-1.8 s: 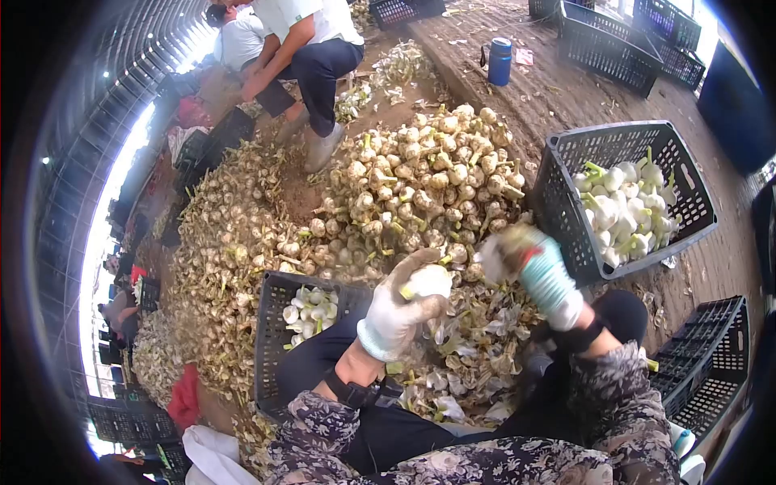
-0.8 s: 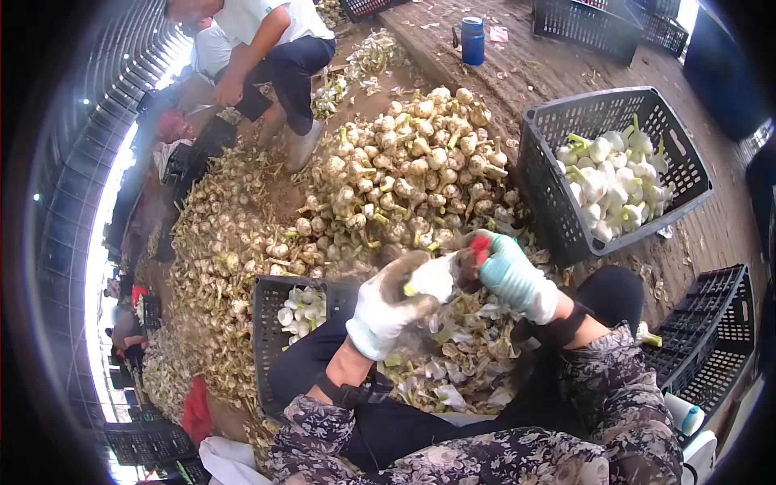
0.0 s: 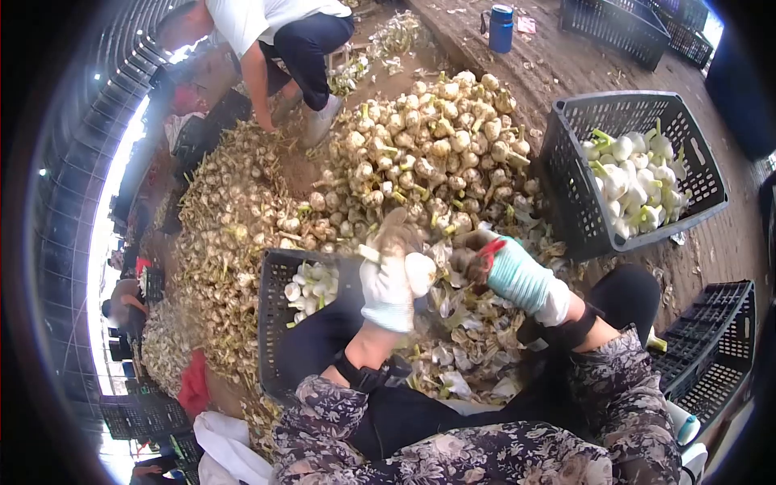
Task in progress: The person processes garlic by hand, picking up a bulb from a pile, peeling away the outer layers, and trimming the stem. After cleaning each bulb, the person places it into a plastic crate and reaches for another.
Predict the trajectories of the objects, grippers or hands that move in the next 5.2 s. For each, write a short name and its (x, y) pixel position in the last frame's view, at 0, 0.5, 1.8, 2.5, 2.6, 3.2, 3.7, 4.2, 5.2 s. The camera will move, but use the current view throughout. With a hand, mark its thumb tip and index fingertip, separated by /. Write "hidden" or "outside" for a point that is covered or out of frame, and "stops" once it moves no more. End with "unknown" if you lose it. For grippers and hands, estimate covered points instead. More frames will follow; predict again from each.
small knife with red-wrapped handle: (484, 256) (462, 283) (499, 220) (476, 214) (472, 213) (535, 221) (487, 245) (474, 249) (525, 220)
garlic bulb with long green stem: hidden hidden hidden hidden (392, 247) (432, 237) (441, 238) (430, 246) (451, 247)
left hand: (397, 238)/(402, 217) (387, 238)/(389, 217) (290, 241)/(271, 212) (387, 246)/(366, 216) (391, 244)/(374, 220) (433, 257)/(427, 216) (458, 263)/(427, 215) (405, 237)/(431, 223) (425, 250)/(438, 222)
right hand: (466, 263)/(457, 256) (446, 279)/(443, 274) (500, 229)/(503, 229) (472, 239)/(470, 240) (463, 232)/(456, 227) (496, 221)/(488, 207) (470, 235)/(466, 228) (470, 247)/(456, 233) (497, 228)/(485, 230)

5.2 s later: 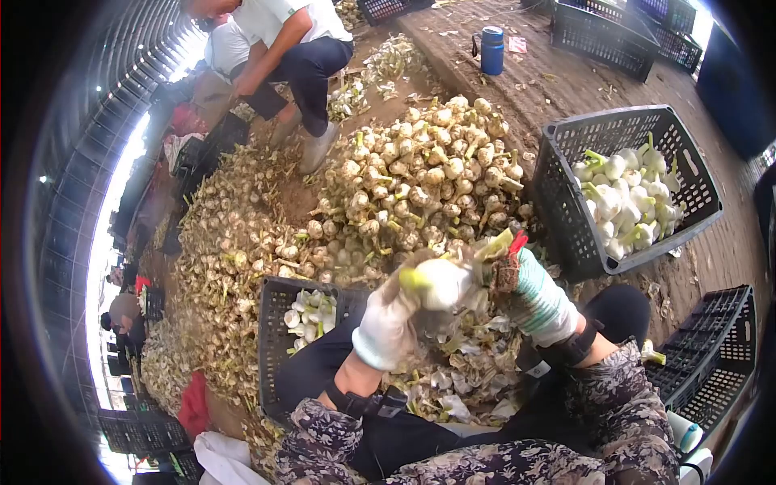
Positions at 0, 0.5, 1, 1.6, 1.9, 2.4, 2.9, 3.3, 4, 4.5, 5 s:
small knife with red-wrapped handle: (513, 256) (526, 262) (502, 272) (484, 286) (476, 296) (466, 287) (475, 272) (469, 265) (486, 274) (475, 283) (474, 290)
garlic bulb with long green stem: (441, 284) (437, 294) (450, 294) (434, 295) (433, 288) (421, 292) (417, 293) (431, 294) (419, 293) (419, 301) (404, 307)
left hand: (415, 289)/(429, 258) (439, 316)/(435, 265) (453, 318)/(445, 273) (437, 313)/(432, 268) (422, 290)/(434, 268) (416, 278)/(410, 261) (411, 281)/(405, 266) (418, 283)/(416, 269) (396, 280)/(414, 266) (398, 285)/(412, 276) (374, 271)/(387, 271)
right hand: (485, 266)/(474, 267) (496, 264)/(484, 256) (483, 275)/(480, 272) (473, 280)/(471, 272) (459, 292)/(456, 281) (443, 284)/(440, 280) (441, 283)/(434, 288) (448, 277)/(441, 276) (472, 276)/(466, 275) (464, 288)/(457, 283) (472, 291)/(464, 280)

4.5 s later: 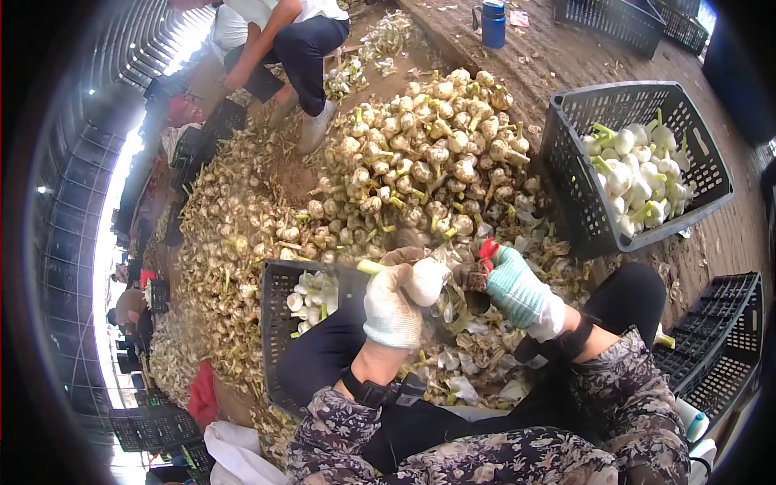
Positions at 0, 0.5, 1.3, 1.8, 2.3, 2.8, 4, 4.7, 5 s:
small knife with red-wrapped handle: (483, 259) (482, 267) (619, 178) (342, 238) (434, 236) (464, 156) (502, 247) (492, 263) (524, 228)
garlic bulb with long green stem: (423, 280) (408, 287) (579, 175) (328, 260) hidden hidden hidden hidden hidden
left hand: (401, 263)/(415, 252) (374, 249)/(389, 249) (449, 297)/(456, 285) (415, 299)/(413, 283) (428, 333)/(423, 316) (402, 287)/(405, 266) (482, 302)/(424, 250) (406, 251)/(435, 246) (434, 280)/(437, 244)
right hand: (472, 265)/(464, 260) (480, 268)/(471, 257) (591, 178)/(584, 167) (323, 253)/(327, 245) (433, 235)/(434, 218) (448, 170)/(440, 174) (483, 252)/(466, 254) (469, 273)/(454, 265) (492, 245)/(479, 236)

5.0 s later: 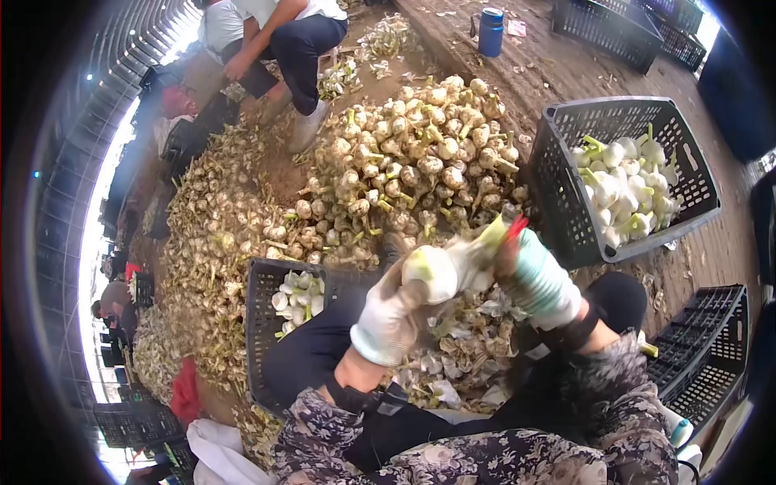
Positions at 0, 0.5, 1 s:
small knife with red-wrapped handle: (512, 238) (474, 295) (498, 272)
left hand: (422, 285)/(425, 249) (445, 311)/(432, 254) (448, 304)/(440, 260)
right hand: (480, 253)/(467, 244) (476, 282)/(466, 259) (472, 268)/(467, 258)

